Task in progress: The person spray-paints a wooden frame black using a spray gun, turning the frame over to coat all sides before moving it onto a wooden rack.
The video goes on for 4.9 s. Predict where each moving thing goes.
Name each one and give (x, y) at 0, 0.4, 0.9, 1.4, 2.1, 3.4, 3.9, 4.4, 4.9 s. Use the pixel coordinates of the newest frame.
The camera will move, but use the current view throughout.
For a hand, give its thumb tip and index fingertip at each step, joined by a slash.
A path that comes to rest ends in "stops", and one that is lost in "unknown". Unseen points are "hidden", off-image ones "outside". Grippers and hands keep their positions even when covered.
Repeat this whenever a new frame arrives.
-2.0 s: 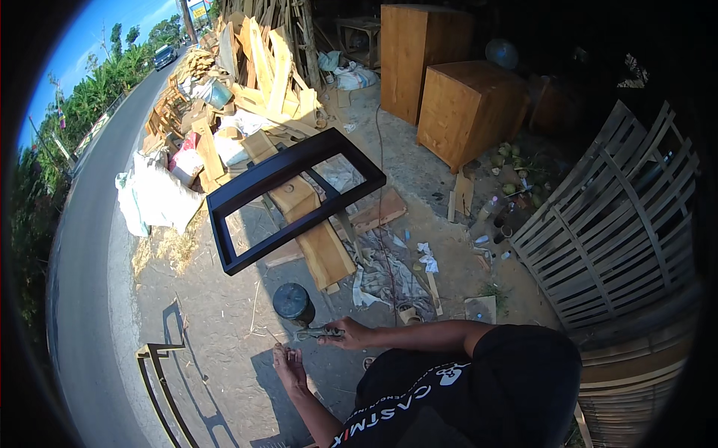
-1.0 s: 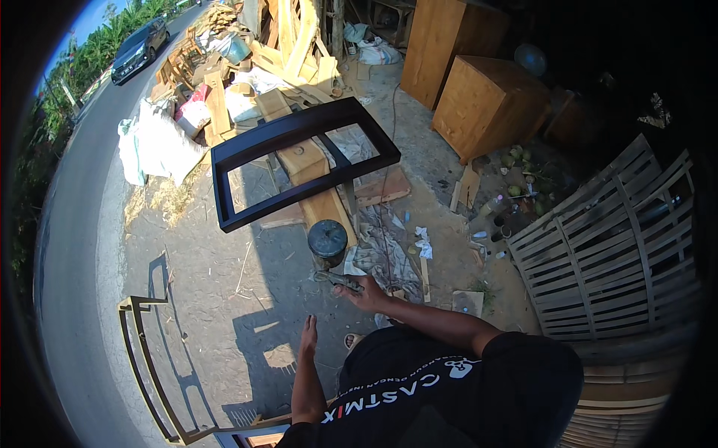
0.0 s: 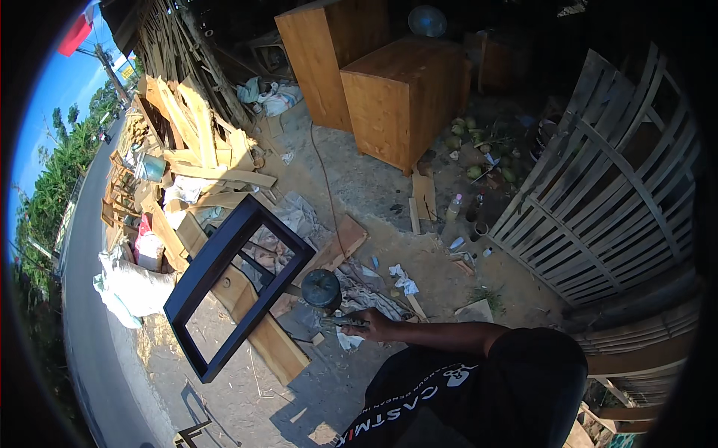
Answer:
spray gun with paint cup: (324, 301) (351, 256) (359, 245) (365, 243) (390, 230) (392, 230) (400, 230) (398, 237) (389, 264)
left hand: (363, 382)/(366, 381) (353, 372)/(363, 371) (382, 356)/(381, 354) (370, 357)/(370, 350) (375, 352)/(375, 352) (367, 374)/(367, 352) (384, 375)/(379, 349) (376, 396)/(367, 362) (358, 421)/(351, 396)
right hand: (346, 333)/(342, 325) (365, 287)/(360, 277) (368, 275)/(366, 267) (373, 273)/(369, 263) (391, 261)/(389, 255) (388, 260)/(389, 250) (394, 262)/(396, 259) (390, 269)/(391, 270) (378, 297)/(380, 297)

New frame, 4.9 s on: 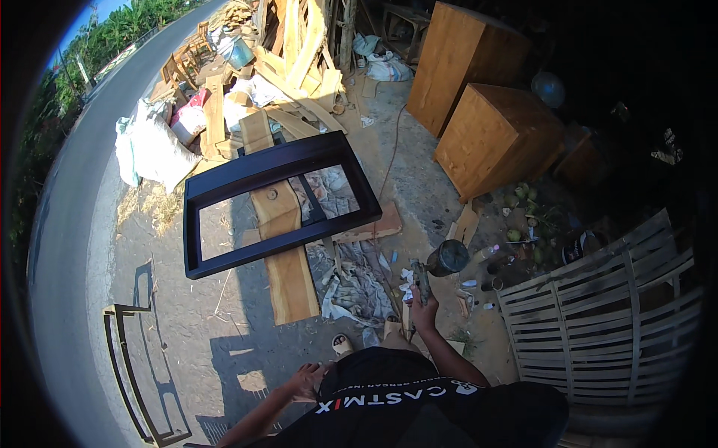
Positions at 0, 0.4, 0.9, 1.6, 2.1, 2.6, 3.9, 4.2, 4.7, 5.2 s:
spray gun with paint cup: (439, 267) (430, 272) (434, 286) (429, 308) (425, 304) (408, 297) stops
left hand: (326, 392)/(334, 365) (324, 376)/(328, 360) (329, 361)/(324, 347) outside (254, 365)/(287, 324) (313, 406)/(316, 381) (318, 399)/(319, 386) (317, 405)/(319, 395) (322, 404)/(323, 390) (328, 408)/(329, 390)
right hand: (413, 289)/(413, 290) (405, 297)/(405, 297) (405, 310)/(404, 309) (408, 336)/(407, 335) (404, 332)/(401, 331) (389, 329)/(391, 323) stops

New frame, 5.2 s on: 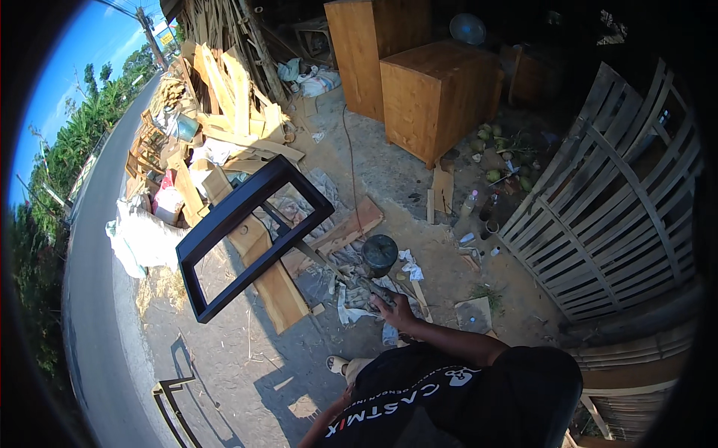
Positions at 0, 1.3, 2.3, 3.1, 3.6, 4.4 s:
spray gun with paint cup: (377, 267) (376, 267) (336, 313) (277, 376) (261, 376) (239, 394)
left hand: (361, 402)/(358, 384) (368, 407)/(362, 382) (312, 420)/(310, 412) outside (230, 428)/(238, 428) (307, 412)/(308, 406)
right hand: (373, 301)/(373, 294) (374, 302)/(373, 293) (346, 346)/(346, 339) (297, 402)/(296, 393) (284, 406)/(284, 397) (263, 418)/(266, 411)

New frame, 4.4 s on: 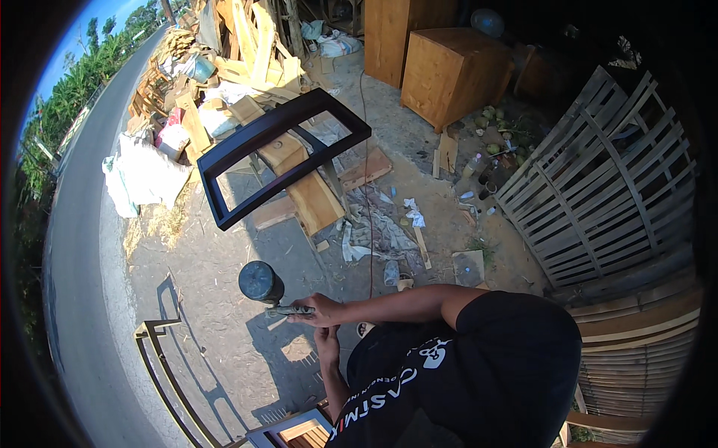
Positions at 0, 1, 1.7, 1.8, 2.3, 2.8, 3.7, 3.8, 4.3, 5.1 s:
spray gun with paint cup: (267, 292) (269, 283) (266, 286) (269, 285) (272, 296) (262, 314) (270, 219) (261, 221) (256, 212) (291, 188)
left hand: (333, 321)/(333, 315) (329, 317)/(330, 311) (325, 319)/(325, 311) (312, 324)/(313, 314) (271, 327)/(271, 323) (275, 351)/(278, 343) (421, 343)/(401, 341) (421, 344)/(401, 341) (414, 347)/(399, 345) (389, 360)/(386, 358)
right hand: (292, 320)/(293, 315) (288, 317)/(294, 312) (287, 317)/(292, 313) (289, 317)/(294, 313) (294, 321)/(294, 314) (288, 336)/(288, 329) (274, 250)/(279, 250) (266, 252)/(272, 252) (260, 245)/(266, 242) (289, 218)/(296, 219)

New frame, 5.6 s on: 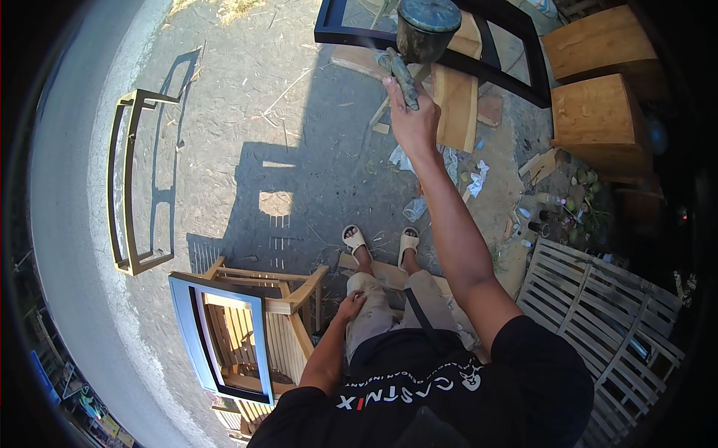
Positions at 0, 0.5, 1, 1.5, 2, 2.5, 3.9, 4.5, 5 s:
spray gun with paint cup: (417, 44) (404, 41) (537, 111) (470, 39) (349, 15) (378, 97) (325, 172) (325, 159) (333, 112)
left hand: (366, 297)/(362, 290) (363, 295)/(360, 289) (362, 293)/(359, 288) (373, 295)/(368, 290) (373, 295)/(370, 291) (361, 225)/(367, 222) (361, 250)/(364, 239) (358, 237)/(362, 228) (369, 197)/(372, 188)
right hand: (390, 81)/(397, 89) (378, 81)/(386, 87) (506, 126)/(505, 131) (451, 73)/(454, 81) (338, 58)/(351, 62) (357, 149)/(361, 147) (327, 230)/(333, 224) (327, 218)/(333, 216) (341, 168)/(345, 167)

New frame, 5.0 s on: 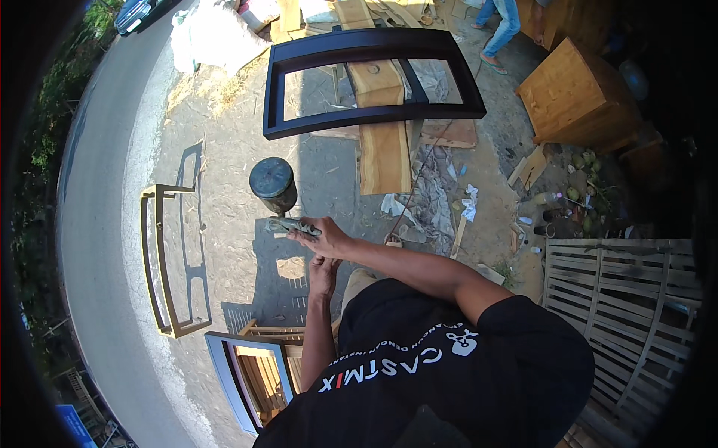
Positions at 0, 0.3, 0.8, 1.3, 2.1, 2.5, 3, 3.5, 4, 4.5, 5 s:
spray gun with paint cup: (278, 199) (273, 178) (245, 141) (241, 107) (368, 53) (304, 58) (261, 143) (285, 196) (272, 205) (275, 201) (329, 224)
left hand: (330, 251)/(334, 244) (324, 234)/(327, 228) (285, 222)/(289, 217) (261, 270)/(264, 271) (264, 269)/(267, 272) (273, 251)/(275, 252) (240, 248)/(240, 246) (224, 241)/(227, 249) (228, 249)/(230, 253) (216, 253)/(227, 238) (226, 235)/(233, 226)
right hand: (291, 236)/(297, 234) (282, 214)/(292, 213) (247, 176)/(250, 175) (231, 138)/(236, 140) (344, 72)/(354, 85) (289, 85)/(293, 92) (249, 174)/(252, 169) (261, 217)/(269, 214) (254, 225)/(262, 220) (253, 220)/(263, 213) (297, 232)/(307, 230)

